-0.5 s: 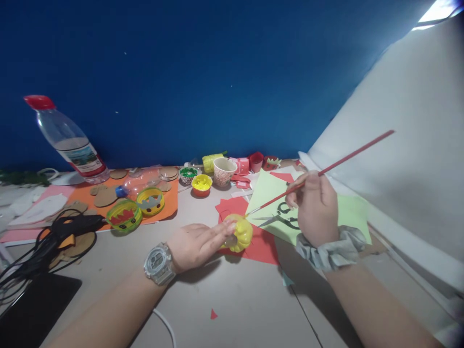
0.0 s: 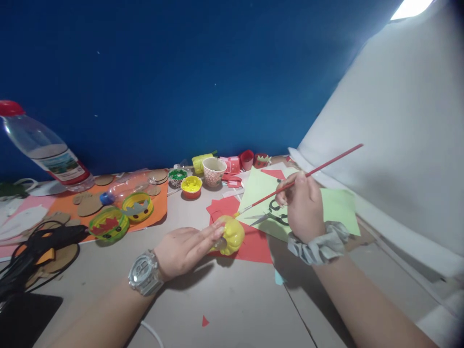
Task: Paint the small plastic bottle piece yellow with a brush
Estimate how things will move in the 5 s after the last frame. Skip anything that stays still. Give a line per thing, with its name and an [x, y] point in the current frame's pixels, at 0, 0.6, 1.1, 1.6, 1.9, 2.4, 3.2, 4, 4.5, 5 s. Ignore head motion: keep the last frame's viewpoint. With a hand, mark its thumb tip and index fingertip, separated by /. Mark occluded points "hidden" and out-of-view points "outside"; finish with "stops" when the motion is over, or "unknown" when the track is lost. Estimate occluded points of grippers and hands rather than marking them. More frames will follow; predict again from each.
red-handled paintbrush: [299, 180] [288, 182] [296, 179] [286, 184] [297, 181] [308, 177] [291, 182] [287, 193] [280, 197] [277, 199]
yellow-painted plastic bottle piece: [229, 236] [230, 237] [230, 237] [228, 236] [228, 235] [227, 233] [215, 218] [220, 235] [213, 241] [204, 235]
left hand: [208, 246]/[221, 228] [208, 246]/[222, 229] [207, 246]/[222, 229] [207, 245]/[221, 227] [206, 242]/[220, 225] [206, 241]/[221, 225] [205, 231]/[189, 191] [206, 242]/[219, 213] [198, 238]/[211, 210] [186, 234]/[202, 204]
right hand: [301, 170]/[286, 186] [291, 171]/[280, 186] [297, 168]/[286, 183] [294, 170]/[280, 185] [300, 171]/[286, 185] [301, 175]/[287, 187] [294, 173]/[288, 181] [295, 188]/[294, 194] [288, 188]/[288, 196] [285, 189]/[285, 197]

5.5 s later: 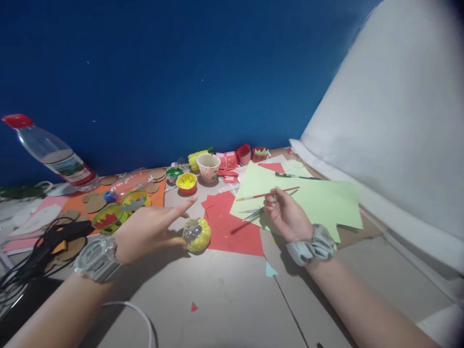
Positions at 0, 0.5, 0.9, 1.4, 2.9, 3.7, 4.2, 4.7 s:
red-handled paintbrush: [266, 194] [265, 197] [267, 196] [267, 197] [265, 199] [207, 155] [205, 157] [314, 214]
yellow-painted plastic bottle piece: [196, 235] [195, 237] [195, 236] [206, 234] [204, 249] stops
left hand: [184, 238]/[195, 197] [188, 240]/[191, 194] [208, 255]/[187, 202] [208, 258]/[206, 212] [202, 227]/[208, 231] [205, 232]/[204, 206] [205, 233]/[204, 207] [205, 229]/[205, 209]
right hand: [274, 185]/[274, 192] [270, 186]/[271, 193] [274, 187]/[275, 193] [273, 188]/[274, 194] [271, 186]/[270, 195] [189, 166]/[191, 170] [188, 164]/[190, 170] [317, 200]/[301, 212]

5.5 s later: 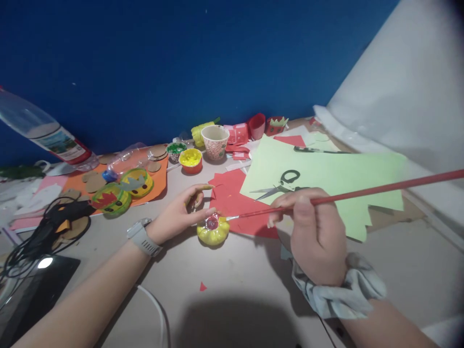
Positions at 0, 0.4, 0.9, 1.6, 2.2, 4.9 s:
red-handled paintbrush: [319, 201] [317, 198] [315, 198] [310, 207] [307, 207] hidden
right hand: [303, 199]/[287, 203] [310, 196]/[294, 202] [313, 191]/[295, 201] [311, 201]/[294, 211] [314, 201]/[295, 212] unknown

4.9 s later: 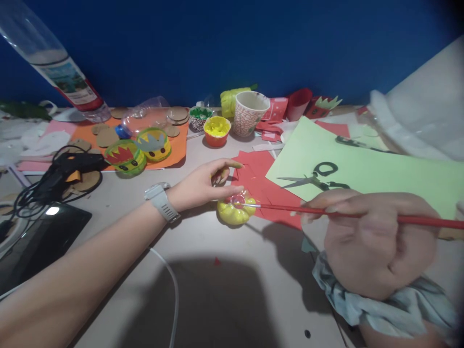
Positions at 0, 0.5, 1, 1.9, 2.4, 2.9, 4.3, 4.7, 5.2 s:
red-handled paintbrush: hidden [355, 213] [348, 181] [369, 182] [401, 160] [358, 156] [346, 160] [377, 159] [391, 166]

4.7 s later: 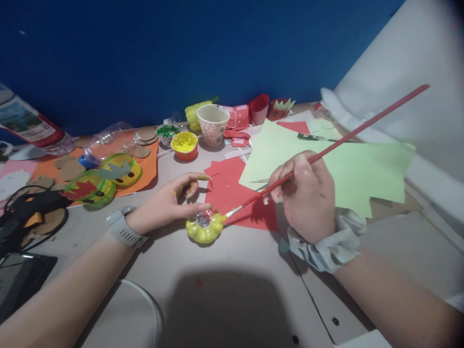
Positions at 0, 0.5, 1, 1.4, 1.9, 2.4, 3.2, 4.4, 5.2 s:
red-handled paintbrush: [312, 161] [318, 169] [315, 170] [317, 180] [317, 184] [320, 163] [286, 167] [268, 173] [274, 165]
left hand: [209, 204]/[210, 180] [207, 206]/[209, 181] [207, 205]/[208, 181] [207, 206]/[208, 181] [207, 205]/[208, 180] [200, 206]/[205, 178] [201, 207]/[207, 181] [199, 208]/[204, 181] [199, 211]/[207, 184]
right hand: [298, 158]/[291, 173] [309, 161]/[298, 179] [306, 162]/[297, 179] [311, 169]/[297, 187] [311, 171]/[300, 191] [308, 159]/[296, 176] [278, 161]/[273, 176] [269, 160]/[263, 173] [260, 167]/[261, 177]

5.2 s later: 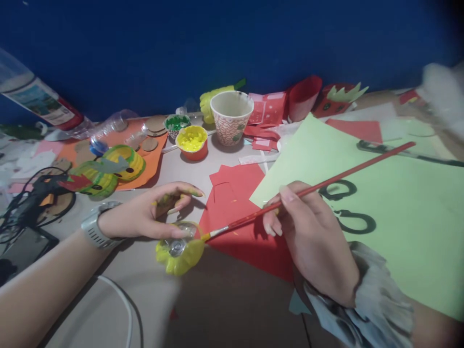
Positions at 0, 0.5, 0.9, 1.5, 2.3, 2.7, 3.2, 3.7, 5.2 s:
red-handled paintbrush: [304, 192] [316, 192] [319, 196] [315, 193] [315, 193] [300, 197] [305, 196] [309, 196] [396, 146]
left hand: [187, 232]/[203, 200] [186, 232]/[204, 201] [185, 231]/[203, 201] [186, 231]/[202, 201] [185, 229]/[199, 200] [187, 231]/[203, 199] [185, 232]/[204, 200] [186, 233]/[204, 201] [178, 229]/[196, 193]
right hand: [281, 189]/[279, 204] [280, 193]/[282, 209] [290, 190]/[286, 209] [284, 190]/[282, 207] [286, 190]/[284, 207] [284, 188]/[284, 203] [279, 192]/[279, 205] [283, 192]/[283, 206] [312, 135]/[287, 149]

